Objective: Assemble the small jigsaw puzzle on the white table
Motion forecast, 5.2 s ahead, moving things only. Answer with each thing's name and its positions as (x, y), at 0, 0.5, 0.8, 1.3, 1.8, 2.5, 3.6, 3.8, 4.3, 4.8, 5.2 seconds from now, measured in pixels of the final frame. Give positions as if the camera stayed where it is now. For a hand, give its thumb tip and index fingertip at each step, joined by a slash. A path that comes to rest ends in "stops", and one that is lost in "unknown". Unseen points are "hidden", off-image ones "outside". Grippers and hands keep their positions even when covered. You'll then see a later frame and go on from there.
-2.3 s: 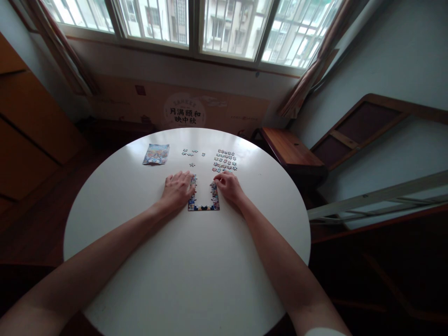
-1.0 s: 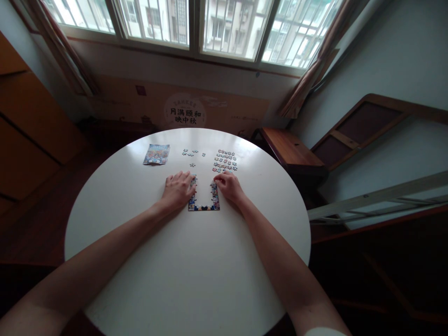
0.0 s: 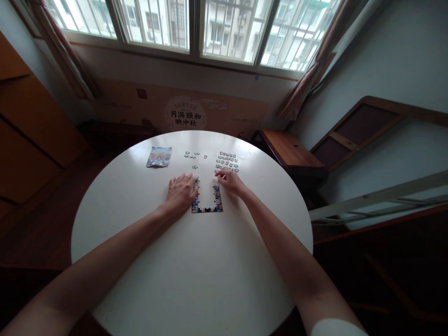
small jigsaw piece: (195, 167) (195, 167) (204, 173) (218, 178) (219, 182) stops
right hand: (219, 178)/(214, 177) (203, 171)/(194, 167) (207, 174)/(203, 175) (219, 180)/(217, 178) (220, 181)/(218, 178) (217, 182)/(215, 181) stops

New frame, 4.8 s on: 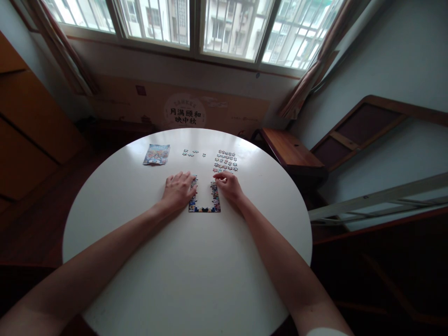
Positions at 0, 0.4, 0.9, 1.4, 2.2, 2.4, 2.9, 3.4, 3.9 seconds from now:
small jigsaw piece: (204, 155) (204, 155) (204, 155) (204, 155) (200, 160) (200, 167) (218, 177) (228, 183) (229, 181)
right hand: (217, 180)/(213, 178) (216, 180)/(213, 179) (219, 176)/(215, 176) (217, 165)/(214, 164) (200, 166)/(197, 163) (204, 171)/(198, 169) (223, 180)/(215, 178) (228, 183)/(228, 183) (230, 183)/(228, 182)

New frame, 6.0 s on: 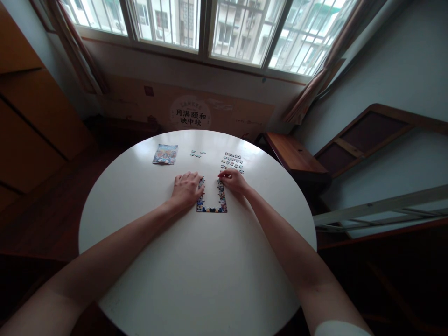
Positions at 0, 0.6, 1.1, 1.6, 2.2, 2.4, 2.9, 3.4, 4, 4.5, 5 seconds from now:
small jigsaw piece: (192, 155) (192, 155) (192, 155) (192, 156) (211, 173) (217, 177) stops
right hand: (220, 179)/(218, 178) (217, 175)/(217, 175) (205, 161)/(199, 159) (194, 159)/(192, 156) (212, 174)/(211, 175) (217, 176)/(216, 178) (216, 176)/(217, 176) (221, 174)/(220, 174) (220, 177)/(217, 176) stops

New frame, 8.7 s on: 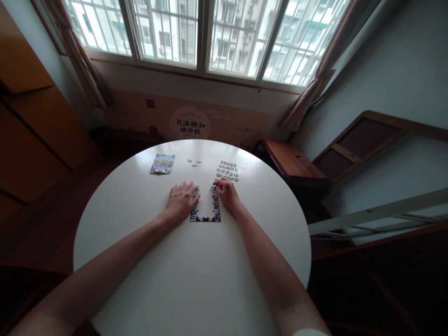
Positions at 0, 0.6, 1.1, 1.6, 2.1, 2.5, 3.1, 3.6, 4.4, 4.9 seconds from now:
small jigsaw piece: (199, 162) (199, 162) (199, 162) (199, 162) (199, 162) (200, 162) (201, 177) (202, 182) (199, 186) (199, 187)
right hand: (218, 186)/(211, 186) (218, 185)/(211, 185) (218, 185)/(211, 184) (219, 183)/(213, 181) (207, 165)/(204, 161) (203, 166)/(202, 163) (203, 177)/(204, 178) (205, 184)/(203, 182) (204, 187)/(200, 187) (201, 189)/(199, 188)

